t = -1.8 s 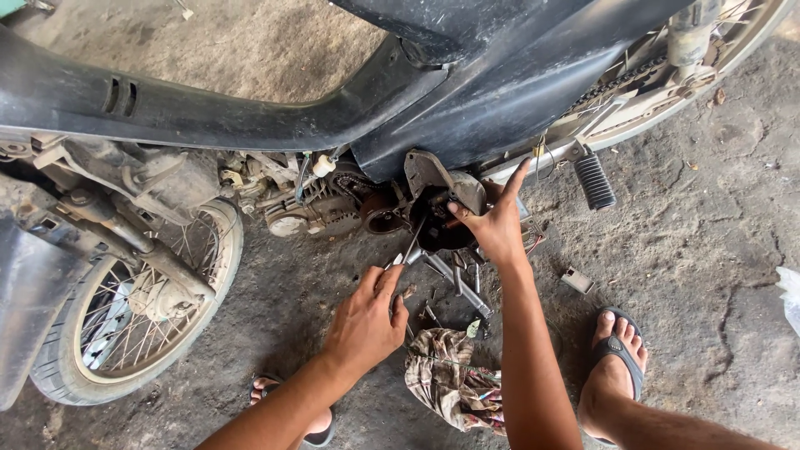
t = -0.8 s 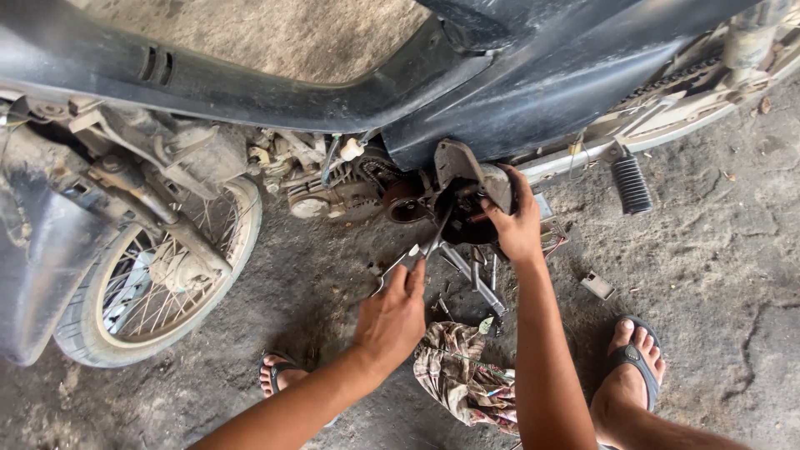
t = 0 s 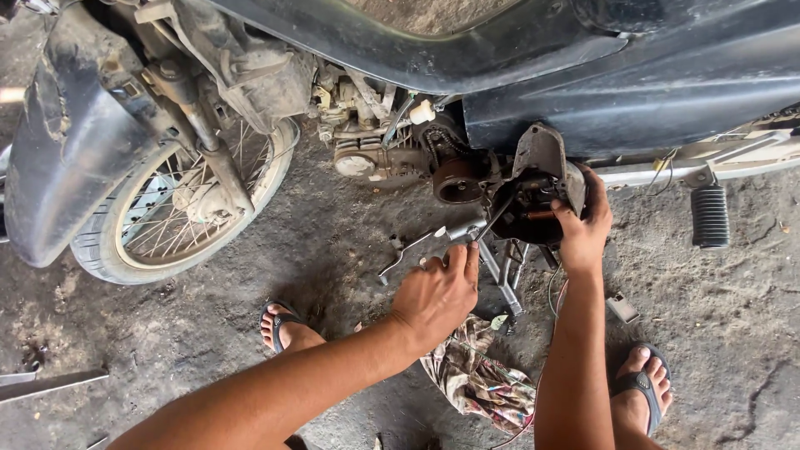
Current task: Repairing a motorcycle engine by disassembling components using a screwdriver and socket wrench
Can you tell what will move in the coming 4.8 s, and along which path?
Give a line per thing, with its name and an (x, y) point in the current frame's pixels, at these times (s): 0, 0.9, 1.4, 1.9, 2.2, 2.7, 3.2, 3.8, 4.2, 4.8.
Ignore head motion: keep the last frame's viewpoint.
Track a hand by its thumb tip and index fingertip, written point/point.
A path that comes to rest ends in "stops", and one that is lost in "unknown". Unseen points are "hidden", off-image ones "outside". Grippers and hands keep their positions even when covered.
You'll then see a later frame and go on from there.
red-handled screwdriver: (476, 239) (481, 241) (466, 236) (480, 239) (470, 235) (467, 234) (461, 247) (476, 249) (476, 241) (463, 245)
left hand: (453, 276)/(470, 243) (465, 273)/(477, 247) (467, 242)/(467, 238) (466, 272)/(470, 245) (464, 240)/(467, 246) (448, 262)/(449, 241) (468, 268)/(454, 266) (478, 258)/(473, 264) (455, 270)/(463, 252) (462, 269)/(456, 250)

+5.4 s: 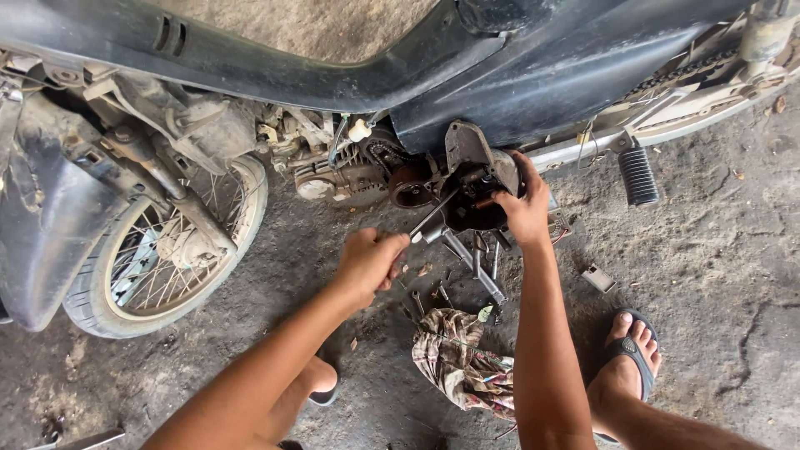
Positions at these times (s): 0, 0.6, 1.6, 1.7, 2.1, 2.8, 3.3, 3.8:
left hand: (407, 241)/(402, 257) (415, 233)/(413, 249) (396, 253)/(389, 242) (407, 257)/(396, 244) (406, 255)/(400, 249) (411, 264)/(406, 252) (413, 246)/(402, 248) (409, 240)/(411, 250)

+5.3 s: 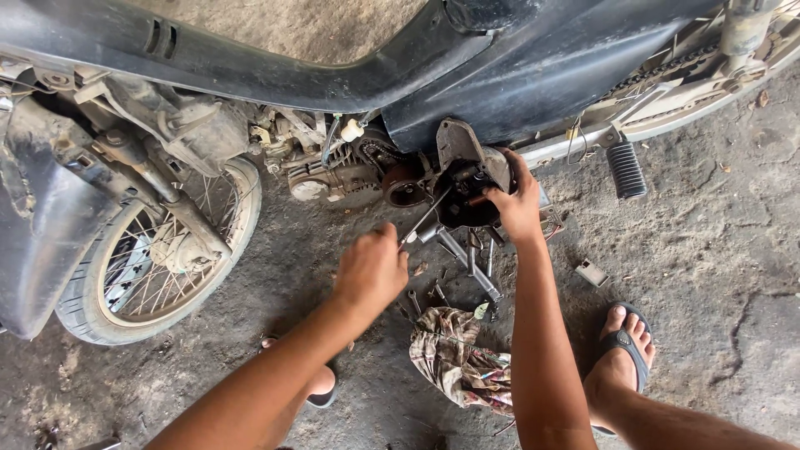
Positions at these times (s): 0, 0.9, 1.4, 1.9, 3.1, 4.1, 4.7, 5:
left hand: (395, 250)/(388, 239) (410, 246)/(406, 253) (392, 251)/(384, 235) (389, 253)/(379, 239) (401, 256)/(397, 239) (408, 264)/(393, 257) (400, 246)/(392, 242) (409, 254)/(404, 248)

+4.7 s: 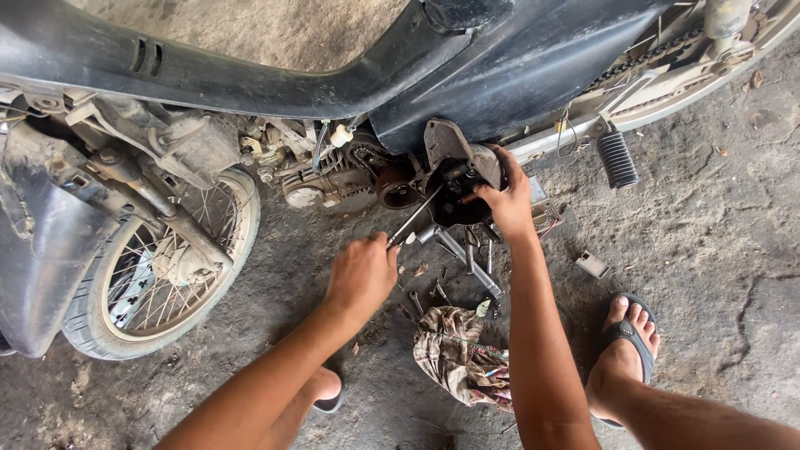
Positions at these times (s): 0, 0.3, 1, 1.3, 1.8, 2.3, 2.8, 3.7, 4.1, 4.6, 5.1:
red-handled screwdriver: (391, 240) (399, 244) (402, 245) (406, 246) (413, 244) (408, 244) (407, 241) (396, 240) (395, 242) (388, 238) (386, 235)
left hand: (394, 250)/(387, 246) (403, 257)/(399, 251) (405, 260)/(395, 260) (406, 234)/(408, 255) (413, 253)/(413, 260) (412, 250)/(413, 260) (411, 241)/(410, 252) (384, 273)/(373, 259) (359, 250)/(375, 268) (365, 256)/(368, 262) (352, 240)/(369, 264)
right hand: (472, 192)/(486, 148) (471, 192)/(484, 148) (471, 191)/(484, 148) (466, 192)/(478, 146) (466, 191)/(480, 148) (469, 191)/(484, 148) (482, 202)/(468, 207) (428, 204)/(422, 206) (427, 204)/(423, 208) (423, 200)/(423, 207) (410, 212)/(410, 217)

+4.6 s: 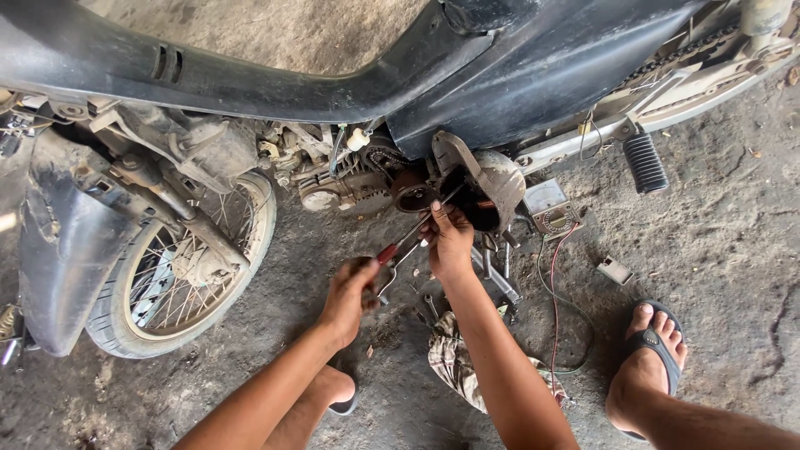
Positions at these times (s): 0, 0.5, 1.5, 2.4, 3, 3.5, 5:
left hand: (376, 259)/(380, 265) (364, 243)/(380, 266) (387, 267)/(378, 255) (394, 253)/(386, 267) (394, 254)/(390, 266) (394, 245)/(395, 258) (395, 238)/(399, 256)
right hand: (435, 202)/(436, 210) (422, 215)/(422, 219) (426, 209)/(426, 210) (432, 207)/(427, 203) (436, 207)/(427, 203) (437, 202)/(435, 209) (432, 205)/(434, 210)

